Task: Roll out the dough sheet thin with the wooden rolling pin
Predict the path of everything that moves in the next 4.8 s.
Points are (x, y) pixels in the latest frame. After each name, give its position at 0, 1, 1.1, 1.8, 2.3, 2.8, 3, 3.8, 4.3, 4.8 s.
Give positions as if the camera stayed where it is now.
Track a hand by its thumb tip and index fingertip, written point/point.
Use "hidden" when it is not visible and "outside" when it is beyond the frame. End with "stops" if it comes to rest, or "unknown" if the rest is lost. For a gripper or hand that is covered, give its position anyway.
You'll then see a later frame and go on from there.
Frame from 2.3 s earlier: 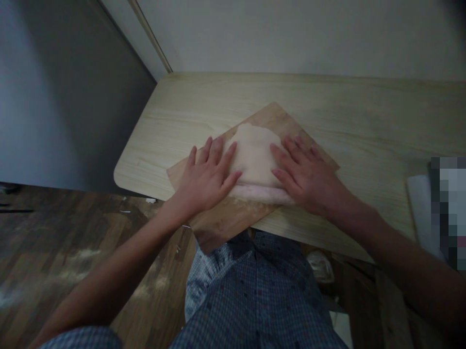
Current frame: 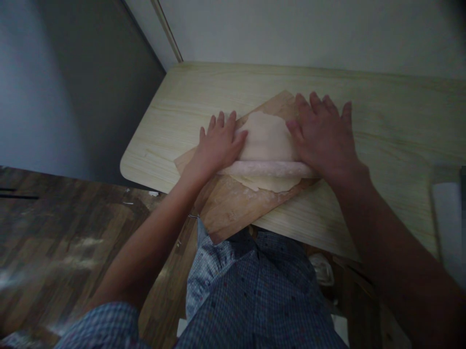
wooden rolling pin: (268, 170) (266, 184) (266, 185) (266, 198) (285, 154) (269, 185) (268, 182) (266, 186) (269, 184) (271, 163)
wooden cutting board with metal handle: (257, 163) (257, 163) (257, 163) (257, 163) (259, 165) (263, 179) stops
flat dough sheet: (265, 152) (265, 152) (265, 152) (265, 152) (265, 156) (268, 172) stops
left hand: (246, 133)/(236, 112) (253, 158)/(240, 131) (253, 164)/(241, 136) (244, 198)/(223, 158) (233, 223)/(223, 184) (226, 175)/(223, 147) (243, 171)/(239, 150) (235, 161)/(233, 153) (239, 159)/(235, 135) (245, 122)/(239, 115)
right hand: (289, 120)/(295, 99) (279, 152)/(283, 125) (280, 156)/(282, 128) (290, 202)/(290, 190) (330, 174)/(329, 161) (303, 188)/(300, 179) (299, 190)/(299, 182) (291, 194)/(287, 163) (292, 180)/(293, 148) (294, 133)/(298, 113)

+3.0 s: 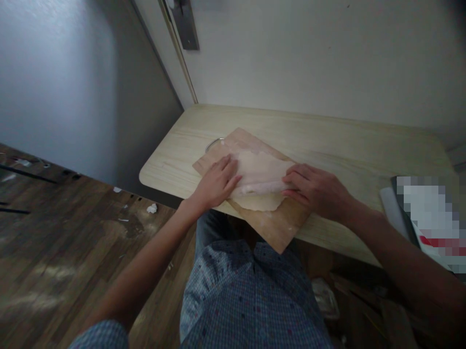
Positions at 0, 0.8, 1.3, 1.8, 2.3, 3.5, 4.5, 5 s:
wooden rolling pin: (260, 186) (259, 190) (261, 188) (263, 174) (261, 191) (263, 176) (263, 174) (264, 182)
left hand: (241, 177)/(238, 164) (235, 170)/(234, 165) (238, 169)/(235, 152) (243, 144)/(238, 140) (237, 177)/(233, 161) (242, 154)/(238, 147) (247, 161)/(244, 157) (250, 174)/(245, 161)
right hand: (282, 191)/(283, 186) (278, 196)/(274, 173) (277, 184)/(278, 162) (278, 152)/(281, 139) (280, 185)/(281, 165) (286, 160)/(283, 147) (280, 148)/(280, 136) (284, 167)/(282, 148)

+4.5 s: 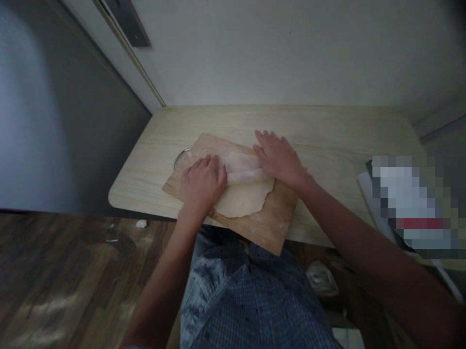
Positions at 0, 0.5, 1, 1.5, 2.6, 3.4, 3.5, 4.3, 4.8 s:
wooden rolling pin: (242, 176) (244, 185) (243, 176) (242, 172) (241, 181) (241, 165) (240, 162) (239, 172) (239, 168)
left hand: (222, 166)/(220, 162) (226, 180)/(221, 166) (228, 167)/(220, 151) (228, 156)/(221, 149) (230, 165)/(224, 152) (232, 143)/(229, 136) (232, 140)/(227, 131) (232, 155)/(228, 137) (230, 151)/(228, 139)
right hand: (255, 147)/(255, 133) (262, 167)/(258, 147) (253, 154)/(254, 136) (249, 147)/(253, 131) (252, 161)/(250, 144) (236, 145)/(234, 138) (236, 142)/(235, 137) (235, 156)/(231, 143) (235, 151)/(232, 139)

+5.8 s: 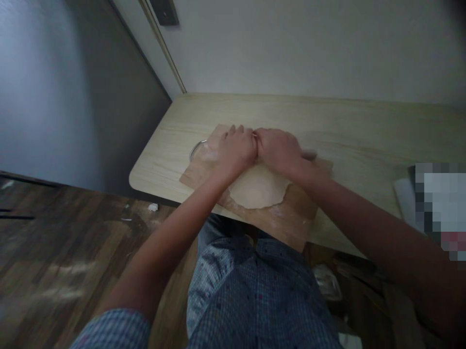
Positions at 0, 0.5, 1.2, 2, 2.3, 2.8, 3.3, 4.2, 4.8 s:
left hand: (252, 134)/(251, 137) (253, 135)/(252, 135) (252, 134)/(250, 139) (254, 138)/(251, 128) (252, 136)/(250, 126) (252, 137)/(247, 130) (252, 138)/(248, 138) stops

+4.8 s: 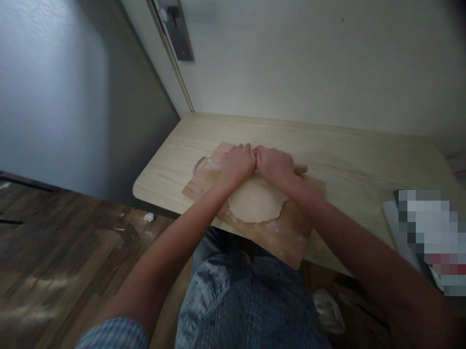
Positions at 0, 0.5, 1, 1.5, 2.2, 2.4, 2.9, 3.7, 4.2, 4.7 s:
wooden rolling pin: (256, 167) (256, 167) (256, 166) (255, 173) (255, 171) (255, 169) (255, 178) (254, 166) (256, 169) (258, 173)
left hand: (252, 154)/(249, 157) (253, 155)/(248, 160) (251, 155)/(248, 149) (253, 157)/(250, 155) (254, 160)/(250, 157) (253, 162)/(251, 150) (237, 158)/(240, 158) (239, 144)/(243, 144) (240, 148)/(239, 152) (242, 167)/(240, 161)
right hand: (256, 155)/(258, 160) (258, 157)/(259, 164) (257, 156)/(255, 152) (256, 157)/(255, 147) (256, 156)/(256, 154) (256, 159)/(255, 152) (261, 165)/(257, 158) (260, 146)/(259, 139) (259, 153)/(258, 151) (260, 168)/(258, 162)

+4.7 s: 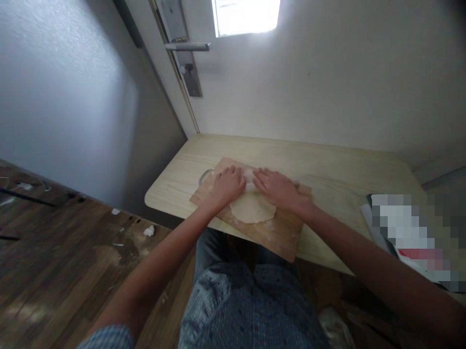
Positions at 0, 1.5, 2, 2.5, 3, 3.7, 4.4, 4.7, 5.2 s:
wooden rolling pin: (255, 182) (255, 202) (256, 209) (256, 216) (257, 197) (258, 194) (257, 197) (258, 181) (256, 201)
left hand: (241, 177)/(240, 173) (232, 198)/(231, 183) (232, 212)/(232, 194) (231, 227)/(230, 204) (237, 186)/(232, 175) (237, 178)/(232, 168) (237, 184)/(233, 171) (240, 157)/(234, 152) (237, 194)/(233, 178)
right hand: (256, 178)/(254, 174) (281, 201)/(275, 190) (283, 217)/(278, 202) (287, 233)/(281, 211) (280, 191)/(276, 181) (278, 183)/(275, 176) (276, 191)/(274, 176) (273, 159)/(274, 153) (274, 200)/(271, 183)

